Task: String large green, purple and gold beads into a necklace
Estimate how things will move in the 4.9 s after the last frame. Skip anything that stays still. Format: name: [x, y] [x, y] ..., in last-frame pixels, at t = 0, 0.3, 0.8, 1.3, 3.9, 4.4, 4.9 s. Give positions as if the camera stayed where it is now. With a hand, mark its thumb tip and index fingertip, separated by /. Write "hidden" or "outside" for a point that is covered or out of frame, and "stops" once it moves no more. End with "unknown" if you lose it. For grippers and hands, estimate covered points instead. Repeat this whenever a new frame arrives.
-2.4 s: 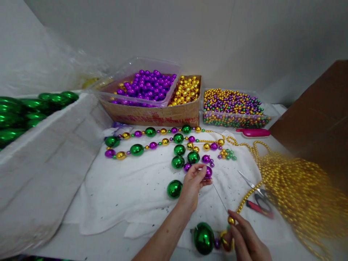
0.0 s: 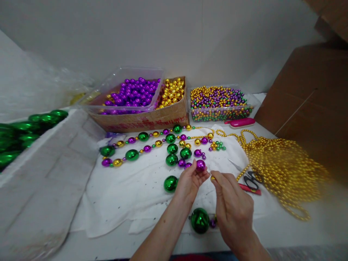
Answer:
long thin beading needle: [209, 173] [211, 173] [201, 160] [202, 169] hidden hidden hidden
unfinished bead necklace strand: [214, 221] [214, 221] [214, 221] [214, 221] [226, 180] [225, 179] [222, 176]
large purple bead: [201, 166] [207, 166] [209, 166] [212, 186] [200, 188] [199, 188] [196, 190]
small gold bead: [213, 178] [212, 174] hidden hidden [198, 203] stops
left hand: [197, 160]/[201, 165] [202, 163]/[204, 163] [204, 155]/[212, 149] [195, 152]/[205, 145] [207, 190]/[208, 186] [206, 188]/[208, 177] [201, 189]/[200, 179]
right hand: [217, 185]/[209, 172] [217, 180]/[210, 168] [211, 172]/[209, 161] [207, 177]/[205, 182] [286, 183]/[279, 181] unknown

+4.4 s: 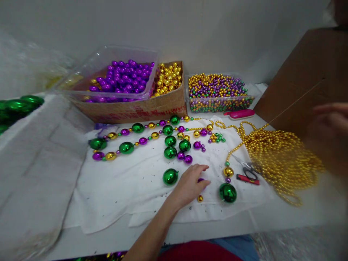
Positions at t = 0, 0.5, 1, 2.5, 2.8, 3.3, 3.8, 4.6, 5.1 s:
long thin beading needle: hidden hidden [245, 127] [220, 158] [230, 159] [222, 157] [217, 159] [215, 163] [218, 167]
large purple bead: [200, 181] [197, 183] [195, 189] stops
small green bead: hidden hidden hidden [207, 144] [226, 148] [233, 172] [229, 175] [227, 177] [228, 179]
large gold bead: hidden hidden hidden hidden hidden [199, 130] [197, 142] [199, 147] [205, 152]
left hand: [207, 181]/[208, 169] [202, 181]/[200, 171] [216, 142]/[220, 143] [207, 144]/[209, 142] [206, 141]/[208, 139] [203, 133]/[204, 130] [194, 139]/[198, 139] [197, 146]/[200, 141] [203, 152]/[205, 148]

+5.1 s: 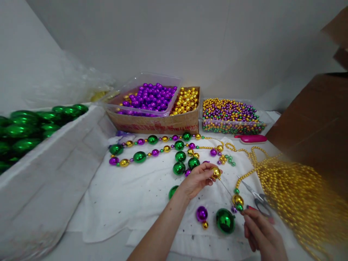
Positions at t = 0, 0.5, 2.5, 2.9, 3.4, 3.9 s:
long thin beading needle: [228, 192] [224, 189] hidden [214, 172] [239, 159] [262, 146]
small green bead: [239, 207] [233, 200] hidden [223, 197] hidden hidden
large gold bead: [216, 173] [210, 171] [223, 185] [224, 190] [229, 199] [229, 199]
left hand: [214, 172]/[217, 169] [210, 166]/[212, 168] [225, 183]/[229, 178] [209, 160]/[217, 161] [211, 165]/[215, 163] [212, 170]/[219, 172]
right hand: [246, 215]/[241, 214] [240, 211]/[238, 202] unknown

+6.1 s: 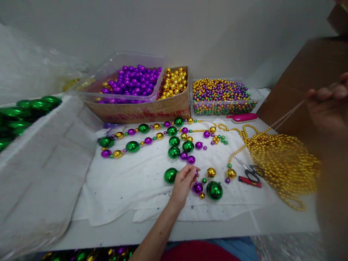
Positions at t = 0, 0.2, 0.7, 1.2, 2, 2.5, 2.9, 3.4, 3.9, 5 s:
long thin beading needle: hidden hidden [209, 172] [210, 174] [209, 176] [214, 160] [210, 166] [197, 174] [201, 181] [206, 184]
small purple bead: [197, 174] [195, 169] [191, 157] [188, 158] [191, 159] [215, 161] [224, 182] [216, 188] [221, 196] [215, 193]
large green bead: [171, 175] [171, 175] [171, 175] [171, 175] [171, 175] [171, 175] [172, 177] [171, 166] [178, 165] [190, 164]
left hand: [197, 169]/[199, 171] [197, 173]/[198, 173] [190, 157]/[190, 154] [186, 157]/[189, 155] [188, 158]/[188, 158] [192, 153]/[192, 150] [172, 156]/[171, 156] [178, 169]/[173, 157] [183, 171]/[178, 157] [183, 160]/[187, 159]

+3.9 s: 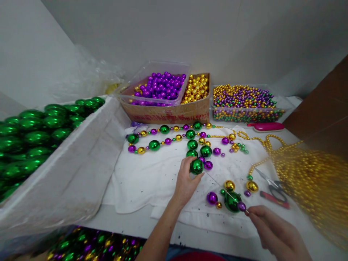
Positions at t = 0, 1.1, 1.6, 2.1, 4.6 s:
long thin beading needle: [222, 187] [225, 192] [227, 189] [239, 195] hidden
unfinished bead necklace strand: [252, 186] [252, 186] [252, 186] [252, 186] [232, 178]
small purple bead: [241, 207] [233, 203] [237, 202] [243, 202] [180, 192]
large green bead: [196, 167] [209, 168] [213, 169] [229, 182] [179, 179]
left hand: [202, 173]/[198, 159] [204, 163]/[207, 162] [205, 167]/[206, 157] [224, 188]/[220, 163] [175, 154]/[177, 154]
right hand: [250, 216]/[247, 214] [240, 211]/[236, 211] [243, 209]/[238, 208] [246, 205]/[240, 206] [259, 143]/[253, 148]

